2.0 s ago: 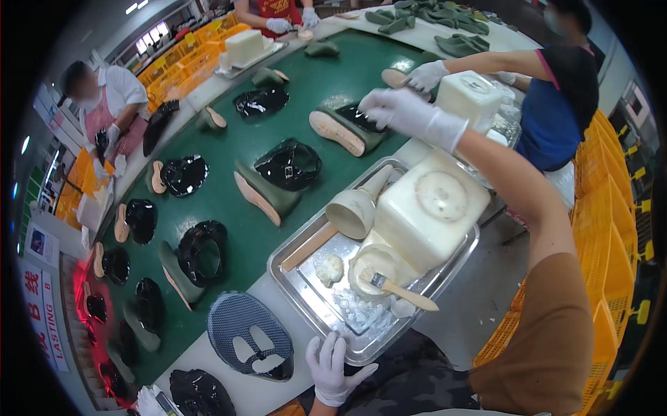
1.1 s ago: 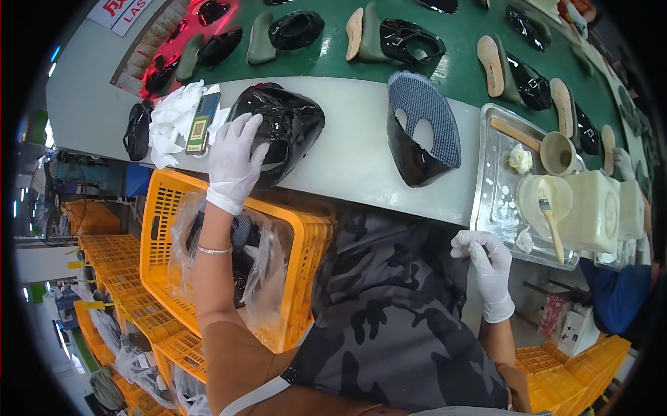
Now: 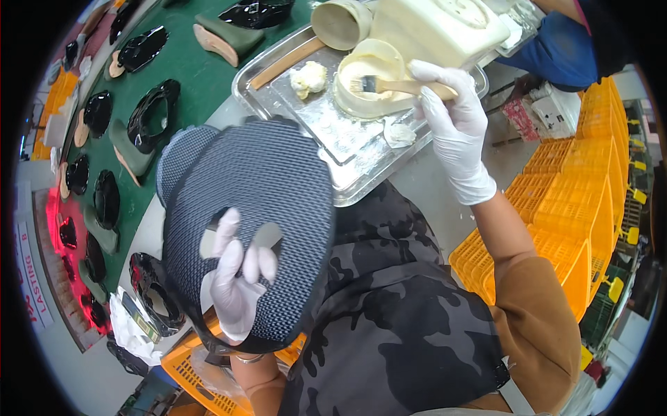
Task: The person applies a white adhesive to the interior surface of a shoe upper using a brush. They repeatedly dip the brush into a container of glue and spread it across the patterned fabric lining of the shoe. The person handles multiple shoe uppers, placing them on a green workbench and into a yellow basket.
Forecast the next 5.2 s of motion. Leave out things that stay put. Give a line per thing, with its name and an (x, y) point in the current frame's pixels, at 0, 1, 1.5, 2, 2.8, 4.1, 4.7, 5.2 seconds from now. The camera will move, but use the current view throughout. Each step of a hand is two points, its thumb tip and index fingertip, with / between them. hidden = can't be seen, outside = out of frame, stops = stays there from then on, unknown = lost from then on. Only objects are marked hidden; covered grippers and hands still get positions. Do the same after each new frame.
wooden glue brush: (401, 86) (358, 107) (398, 90) (436, 99) (462, 70) (453, 122) (477, 144) (482, 160)
black shoe upper with patterned lining: (248, 234) (338, 248) (339, 240) (314, 231) (294, 203) (256, 196) (298, 203) (268, 226)
left hand: (229, 242)/(232, 208) (326, 209)/(347, 194) (336, 224)/(335, 194) (295, 213)/(318, 193) (299, 208)/(285, 167) (283, 200)/(245, 190) (335, 193)/(313, 153) (312, 218)/(298, 191)
right hand: (421, 95)/(420, 66) (396, 85)/(382, 61) (396, 90)/(388, 73) (446, 95)/(426, 85) (518, 69)/(500, 44) (464, 89)/(454, 75) (501, 106)/(478, 92) (501, 140)/(480, 121)

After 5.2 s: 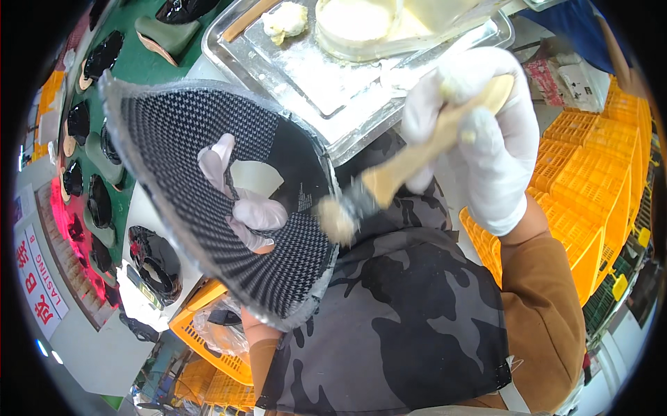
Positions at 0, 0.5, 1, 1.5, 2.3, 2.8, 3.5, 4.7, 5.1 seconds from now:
wooden glue brush: (415, 158) (367, 86) (405, 31) (408, 32) (444, 41) (438, 30) (409, 34) (416, 69) (453, 5)
black shoe upper with patterned lining: (224, 198) (220, 181) (232, 133) (226, 118) (309, 184) (349, 214) (369, 211) (373, 214) (318, 175)
left hand: (240, 202)/(209, 183) (220, 207)/(177, 202) (210, 162)/(195, 127) (216, 158)/(191, 112) (228, 170)/(270, 123) (283, 180)/(345, 170) (316, 161)/(382, 165) (315, 169)/(384, 171) (266, 179)/(312, 142)
right hand: (473, 120)/(447, 79) (375, 73)/(381, 47) (436, 43)/(446, 26) (395, 174)/(366, 163) (452, 73)/(453, 50) (470, 48)/(467, 23) (508, 22)/outside (396, 85)/(369, 82) (490, 3)/outside

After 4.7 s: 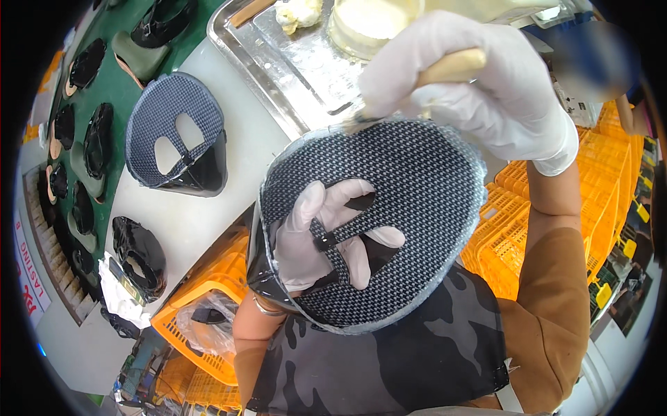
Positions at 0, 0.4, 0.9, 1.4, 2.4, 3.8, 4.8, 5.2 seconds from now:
wooden glue brush: (422, 79) (457, 13) (444, 36) (444, 36) (444, 36) (440, 31) (487, 38) (439, 96)
black shoe upper with patterned lining: (365, 224) (309, 183) (247, 146) (215, 179) hidden hidden hidden hidden
black shoe upper with patterned lining: (139, 258) (139, 258) (139, 258) (139, 258) (139, 258) (141, 240) (141, 254) (199, 241)
left hand: (304, 176)/(375, 179) (254, 188)/(302, 148) (242, 182)/(205, 141) (245, 189)/(192, 170) (340, 163)/(282, 117) (132, 260)/(112, 254) (140, 284)/(131, 253) (181, 261)/(179, 227)
right hand: (397, 93)/(369, 89) (494, 13)/outside (487, 63)/(483, 39) (367, 185)/(308, 204) unknown

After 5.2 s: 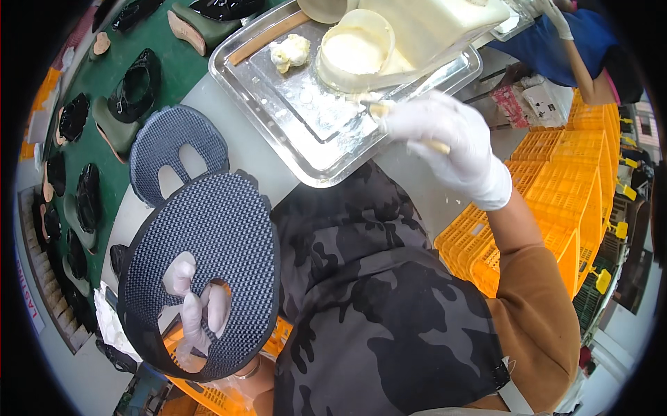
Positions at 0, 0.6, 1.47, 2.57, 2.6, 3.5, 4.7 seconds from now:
wooden glue brush: (401, 123) (371, 112) (373, 45) (415, 57) (427, 53) (447, 69) (427, 42)
black shoe upper with patterned lining: (200, 276) (232, 285) (303, 250) (332, 223) (332, 223) (298, 220) (248, 171)
left hand: (187, 291)/(184, 259) (223, 302)/(222, 292) (280, 247)/(296, 207) (337, 203)/(351, 181) (335, 202)/(349, 180) (297, 201)/(295, 170) (265, 177)/(217, 155)
right hand: (402, 144)/(387, 131) (365, 127)/(351, 119) (372, 54)/(363, 41) (379, 61)/(371, 53) (394, 57)/(389, 52) (460, 71)/(437, 50) (464, 31)/(451, 19)

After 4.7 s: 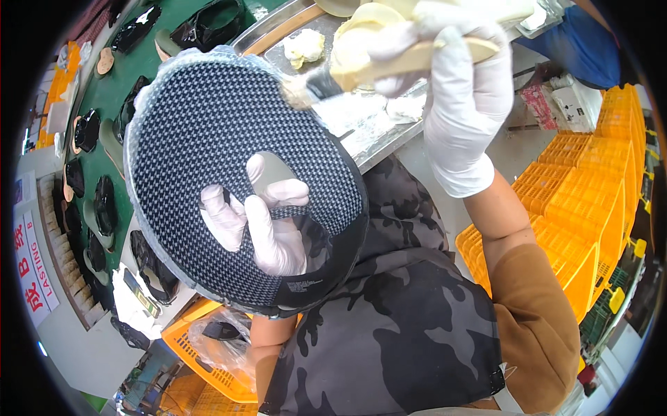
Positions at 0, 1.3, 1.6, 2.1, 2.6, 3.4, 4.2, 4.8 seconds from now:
wooden glue brush: (388, 67) (377, 228) (386, 202) (364, 155) (421, 53) (414, 69) stops
black shoe upper with patterned lining: (245, 182) (195, 247) (199, 250) (194, 238) (208, 172) (235, 162) outside outside
left hand: (247, 202)/(204, 182) (228, 223)/(203, 232) (222, 226)/(202, 243) (231, 233)/(210, 257) (213, 199)/(174, 185) (237, 193)/(194, 174) (352, 173)/(286, 125) (365, 194)/(302, 145)
right hand: (452, 38)/(435, 22) (463, 172)/(437, 106) (431, 175)/(434, 134) (378, 134)/(387, 107) (466, 62)/(465, 43) (362, 187)/(330, 194) unknown

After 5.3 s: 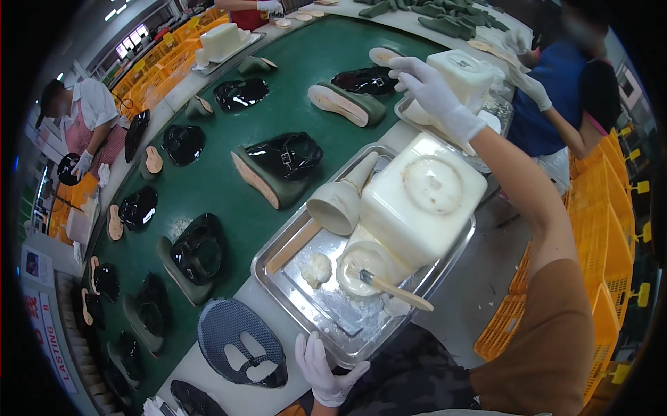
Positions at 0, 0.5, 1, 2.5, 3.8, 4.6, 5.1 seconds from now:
wooden glue brush: (394, 290) (394, 290) (394, 300) (385, 290) (406, 308) (355, 330) (405, 332)
black shoe upper with patterned lining: (196, 400) (196, 400) (196, 400) (292, 383) (358, 364) (342, 372) (307, 368)
left hand: (369, 360)/(318, 340) (336, 402)/(287, 380) outside/(188, 410) (260, 385)/(286, 374) (291, 364)/(356, 351) (272, 391)/(332, 357) (255, 406)/(295, 359)
right hand: (403, 76)/(394, 65) (432, 334)/(438, 271) (401, 304)/(396, 300) (386, 293)/(380, 285) (399, 314)/(385, 302) (354, 339)/(342, 327) (430, 321)/(413, 306)

